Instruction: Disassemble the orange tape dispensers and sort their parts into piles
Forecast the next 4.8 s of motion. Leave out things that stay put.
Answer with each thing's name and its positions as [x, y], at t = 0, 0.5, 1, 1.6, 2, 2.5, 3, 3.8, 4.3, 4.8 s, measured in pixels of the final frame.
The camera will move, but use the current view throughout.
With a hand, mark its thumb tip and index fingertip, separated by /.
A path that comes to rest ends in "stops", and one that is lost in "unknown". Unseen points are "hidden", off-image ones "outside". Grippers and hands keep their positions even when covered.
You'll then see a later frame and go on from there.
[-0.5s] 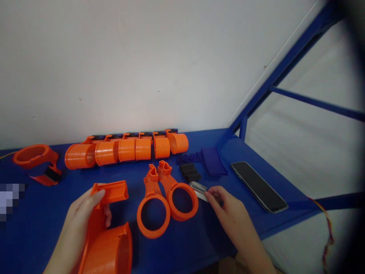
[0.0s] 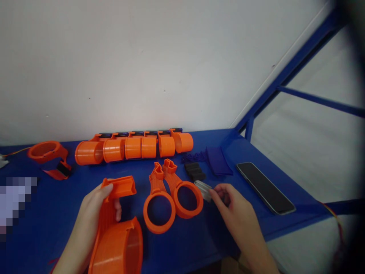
orange dispenser frame: hidden [116, 221] [126, 210] [139, 198] [140, 197] [141, 185] [143, 174] [142, 190] stops
orange dispenser frame: [159, 199] [159, 199] [159, 199] [167, 197] [167, 200] [168, 199] [168, 194] [167, 196] [166, 198] [157, 209]
orange tape dispenser: [182, 142] [182, 142] [182, 142] [182, 142] [182, 142] [182, 142] [182, 141] [168, 195] [130, 250] [79, 268]
blue plastic guard plate: hidden hidden hidden hidden hidden hidden hidden [174, 165] [164, 214] [122, 227]
blue plastic end cap: hidden hidden hidden hidden hidden hidden hidden [162, 141] [125, 199] [70, 213]

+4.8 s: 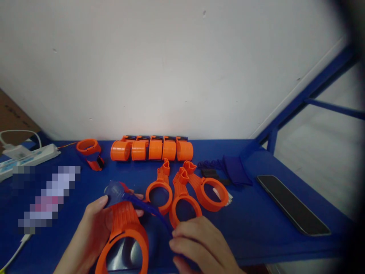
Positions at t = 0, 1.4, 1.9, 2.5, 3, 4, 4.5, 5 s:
orange dispenser frame: [184, 200] [190, 184] stops
orange dispenser frame: [206, 189] [210, 186] [211, 185] [216, 185] stops
orange tape dispenser: [123, 236] [146, 228] [150, 226] [153, 227] [155, 253] [155, 255] [156, 257] [157, 259]
blue plastic guard plate: [153, 212] [169, 232] [173, 232] [176, 231] [179, 242] [169, 232] stops
blue plastic end cap: [116, 193] [150, 207] [154, 207] [152, 208] [153, 210] [154, 213] [155, 216] [156, 216]
left hand: [115, 193]/[136, 201] [143, 200]/[155, 184] stops
right hand: [188, 246]/[179, 241] [207, 206]/[197, 184] [213, 195]/[207, 175] [208, 203]/[204, 187] [170, 249]/[163, 235] [168, 230]/[165, 237] [169, 231]/[167, 246] [168, 233]/[170, 250]

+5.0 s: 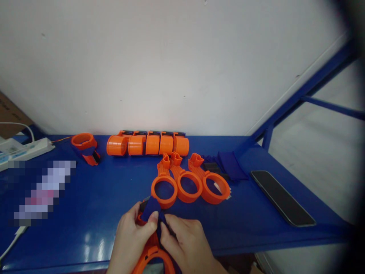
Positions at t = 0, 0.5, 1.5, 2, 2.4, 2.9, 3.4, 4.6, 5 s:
orange tape dispenser: [152, 249] [152, 247] [149, 251] [148, 241] [148, 233] [150, 231] [147, 238] [147, 228] [151, 227]
blue plastic guard plate: [165, 226] [163, 221] [169, 239] [193, 222] [219, 187] [238, 163] [233, 163] stops
blue plastic end cap: [152, 209] [148, 207] [146, 211] [143, 208] [141, 205] [144, 200] [146, 204] [168, 213] [173, 217]
right hand: [163, 225]/[165, 240] [162, 219]/[163, 226] [169, 229]/[170, 234] [200, 224]/[193, 208] unknown

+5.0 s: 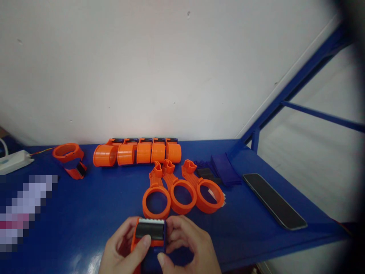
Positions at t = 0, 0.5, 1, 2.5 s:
orange tape dispenser: [140, 250] [142, 251] [141, 270] [144, 255]
right hand: [164, 260]/[159, 229] [169, 264]/[165, 231] [171, 262]/[166, 235] [167, 261]/[163, 232]

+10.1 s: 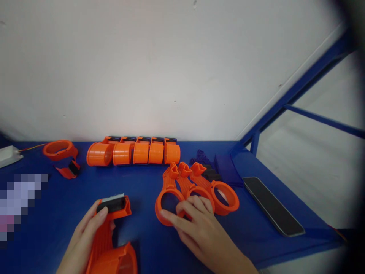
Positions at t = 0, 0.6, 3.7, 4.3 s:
orange tape dispenser: hidden [118, 239] [113, 229] [125, 222]
black roller: hidden [135, 218] [216, 176] [216, 176]
serrated metal blade: hidden [133, 209] [120, 202] [139, 174]
right hand: [180, 222]/[162, 212] [136, 229]/[141, 214] [226, 177]/[224, 173] [159, 189]/[158, 182]

